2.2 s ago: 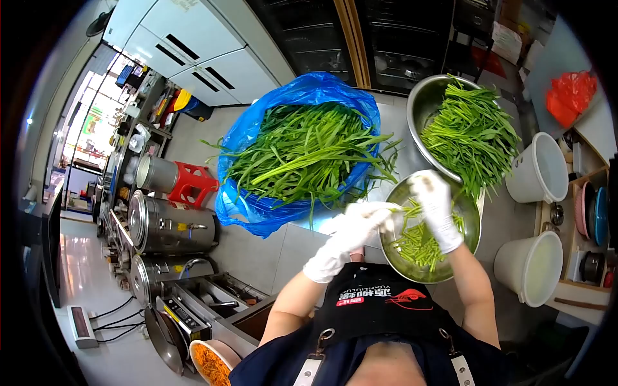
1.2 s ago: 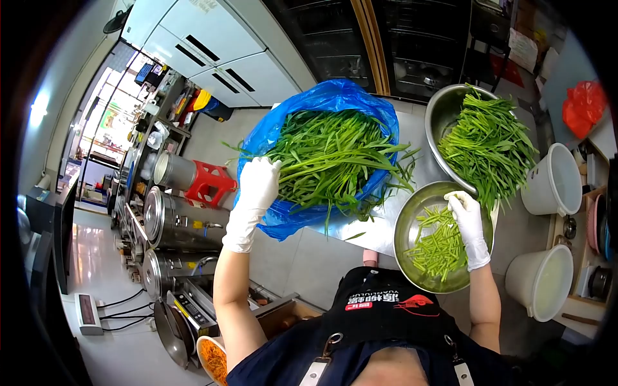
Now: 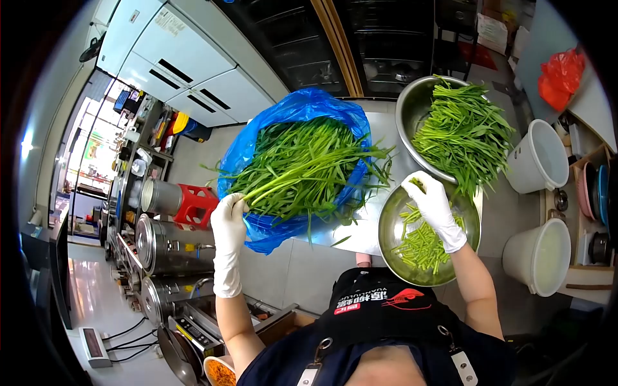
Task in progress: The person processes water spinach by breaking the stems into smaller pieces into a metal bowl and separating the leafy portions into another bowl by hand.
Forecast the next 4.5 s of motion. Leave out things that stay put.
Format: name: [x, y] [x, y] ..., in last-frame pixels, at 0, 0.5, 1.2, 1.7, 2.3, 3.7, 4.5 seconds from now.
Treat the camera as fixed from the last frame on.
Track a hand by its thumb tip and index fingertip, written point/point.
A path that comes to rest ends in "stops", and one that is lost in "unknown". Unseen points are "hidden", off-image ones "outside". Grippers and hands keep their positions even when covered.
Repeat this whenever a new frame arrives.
water spinach stalk: [304, 172] [318, 202] [321, 210] [318, 207] [322, 198] hidden hidden
water spinach stalk: hidden hidden hidden hidden hidden [299, 175] [293, 131]
bunch of leafy water spinach tops: hidden hidden hidden hidden [391, 188] [460, 216] [444, 221]
left hand: [240, 203]/[241, 197] [238, 218]/[240, 212] [262, 227]/[267, 219] [281, 213]/[284, 206] [301, 207]/[300, 200] [253, 192]/[251, 190] [247, 191]/[246, 187]
right hand: [407, 185]/[407, 185] [380, 187]/[377, 181] [371, 195]/[371, 195] [342, 209]/[338, 200] [380, 158]/[375, 158] [466, 186]/[463, 187] [439, 191]/[438, 187]

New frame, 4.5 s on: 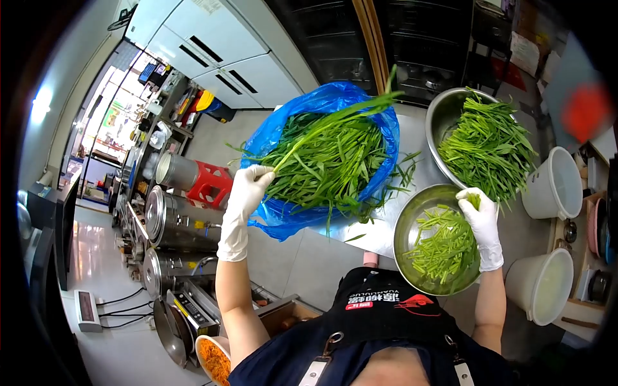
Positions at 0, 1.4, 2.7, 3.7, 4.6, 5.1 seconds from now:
water spinach stalk: [326, 122] [372, 196] hidden hidden hidden hidden
bunch of leafy water spinach tops: [462, 232] [425, 212] [479, 237] [472, 235] [472, 244] [469, 245]
left hand: [272, 174]/[271, 171] [333, 216]/[338, 215] [325, 155]/[324, 153] [315, 184]/[312, 167] [347, 150]/[348, 151] [353, 158]/[352, 155]
right hand: [461, 201]/[461, 198] [411, 166]/[409, 167] [506, 203]/[499, 202] [489, 198]/[483, 199] [488, 209]/[481, 211] [485, 212]/[479, 212]

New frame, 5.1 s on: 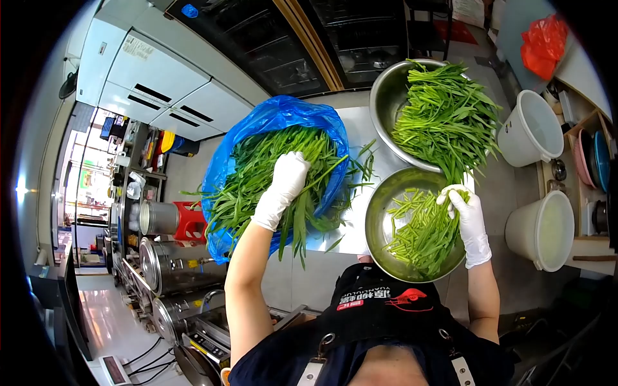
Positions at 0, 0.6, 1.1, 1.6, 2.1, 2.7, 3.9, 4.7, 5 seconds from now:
water spinach stalk: hidden hidden [328, 171] [295, 149] [314, 174] [331, 177] [355, 199] hidden hidden
water spinach stalk: hidden hidden hidden hidden hidden hidden hidden [276, 163] [272, 143]
bunch of leafy water spinach tops: [441, 230] [444, 230] [449, 233] [434, 230] [418, 235] [393, 224] [417, 186] [456, 212] [444, 218]
left hand: [302, 170]/[301, 168] [341, 168]/[342, 166] [345, 160]/[342, 156] [266, 97]/[273, 89] [247, 141]/[252, 130] [274, 158]/[276, 155] [350, 199]/[350, 208] [284, 175]/[279, 171] [261, 163]/[258, 158]
right hand: [451, 190]/[444, 192] [455, 194]/[447, 195] [462, 199]/[455, 200] [445, 192]/[439, 197] [391, 191]/[393, 192] [357, 198]/[360, 195] [359, 207]/[357, 201] [473, 167]/[467, 169] [455, 169]/[449, 170]

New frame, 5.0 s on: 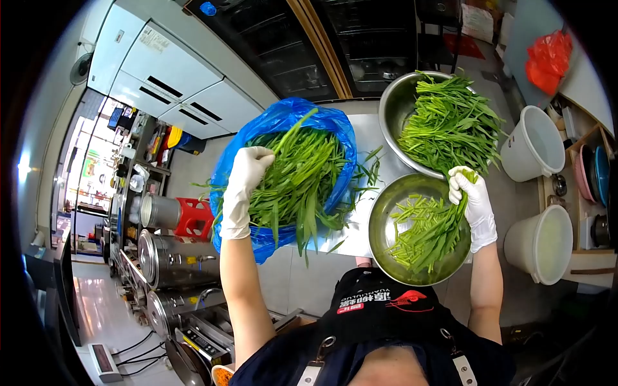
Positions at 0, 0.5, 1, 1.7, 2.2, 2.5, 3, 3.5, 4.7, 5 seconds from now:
water spinach stalk: [285, 140] [315, 134] [354, 160] [368, 166] [394, 172] [403, 172] [394, 185] [395, 190] hidden hidden
bunch of leafy water spinach tops: [446, 220] [412, 217] [419, 211] [433, 221] [425, 219] [434, 221] [436, 231] [443, 235] [479, 208] [485, 225]
left hand: [274, 158]/[271, 154] [311, 136]/[313, 139] [346, 155]/[349, 155] [363, 163]/[366, 164] [391, 186]/[391, 177] [389, 187]/[393, 182] [354, 162]/[371, 155] [355, 181]/[367, 179] [389, 219]/[391, 217] [382, 206]/[381, 202]
right hand: [457, 173]/[452, 174] [396, 183]/[398, 185] [392, 178]/[391, 176] [412, 188]/[410, 186] [404, 188]/[405, 184] [408, 191]/[409, 192] [410, 206]/[412, 207] [418, 199]/[417, 203] [489, 173]/[483, 171] [513, 183]/[506, 180]

